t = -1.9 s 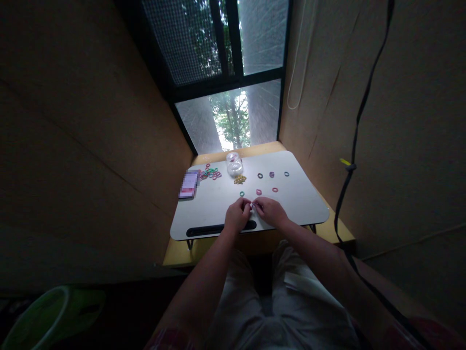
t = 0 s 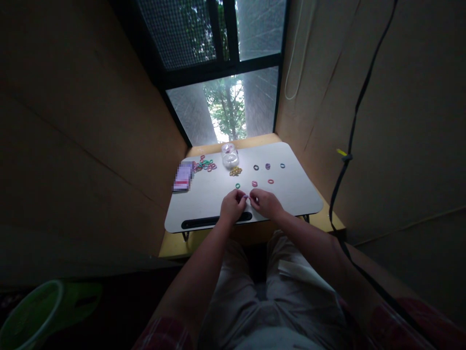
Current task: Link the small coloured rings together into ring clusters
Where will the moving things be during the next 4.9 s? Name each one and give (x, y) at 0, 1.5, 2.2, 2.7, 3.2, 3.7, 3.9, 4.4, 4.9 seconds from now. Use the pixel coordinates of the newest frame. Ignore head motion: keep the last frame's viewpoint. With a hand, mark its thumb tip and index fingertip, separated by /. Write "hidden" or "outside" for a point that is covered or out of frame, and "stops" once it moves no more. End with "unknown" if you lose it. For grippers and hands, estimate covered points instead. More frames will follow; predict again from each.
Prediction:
right hand: (252, 198)/(251, 199) (253, 201)/(251, 201) (251, 202)/(252, 203) (253, 200)/(252, 200) (254, 197)/(252, 195) (252, 197)/(251, 197) (251, 195)/(252, 198) (250, 196)/(250, 198) (253, 194)/(250, 185)

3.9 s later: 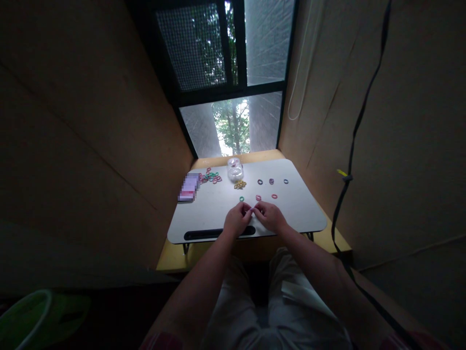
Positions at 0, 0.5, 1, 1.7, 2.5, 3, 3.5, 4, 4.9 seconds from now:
right hand: (255, 210)/(256, 213) (254, 210)/(254, 212) (257, 209)/(254, 199) (256, 210)/(256, 214) (257, 210)/(256, 214) (258, 210)/(257, 211) (257, 211)/(257, 211) (260, 211)/(257, 210) (258, 211)/(255, 207)

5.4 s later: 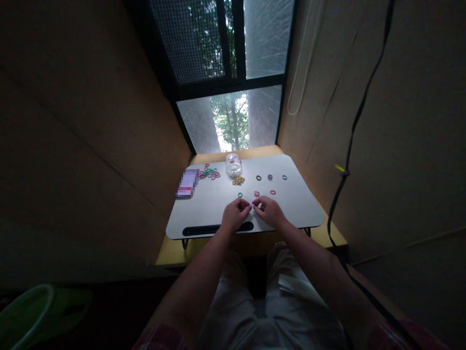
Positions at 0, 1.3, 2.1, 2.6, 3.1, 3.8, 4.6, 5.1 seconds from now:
small purple ring: (252, 204) (273, 178) (269, 176) stops
small pink ring: (213, 178) (213, 178) (213, 178) (213, 178) (213, 178) (222, 187) (235, 199) (248, 204)
left hand: (251, 207)/(248, 207) (250, 206)/(248, 206) (250, 206)/(248, 207) (246, 203)/(244, 205) (232, 202)/(232, 199) (225, 186)/(218, 179) (236, 199)/(232, 199) (249, 205)/(243, 202)
right hand: (255, 207)/(253, 206) (275, 180)/(274, 179) (273, 177)/(272, 176) (253, 199)/(256, 205) (253, 203)/(256, 208) (251, 204)/(253, 208) stops

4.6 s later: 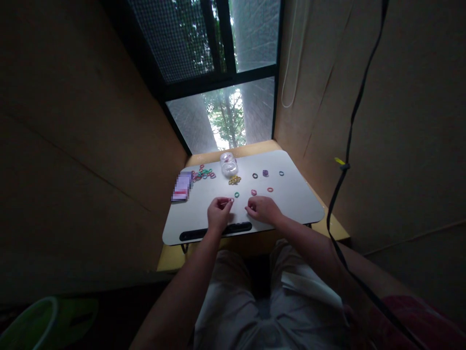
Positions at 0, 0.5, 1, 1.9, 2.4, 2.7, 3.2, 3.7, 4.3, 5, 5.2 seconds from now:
small pink ring: (232, 200) (245, 205) (246, 204) stops
left hand: (232, 200)/(229, 200) (246, 205)/(240, 202) (246, 205)/(244, 204) (246, 205)/(244, 206) (247, 205)/(244, 208) (244, 204)/(245, 208) (244, 200)/(246, 209) (246, 204)/(246, 208) stops

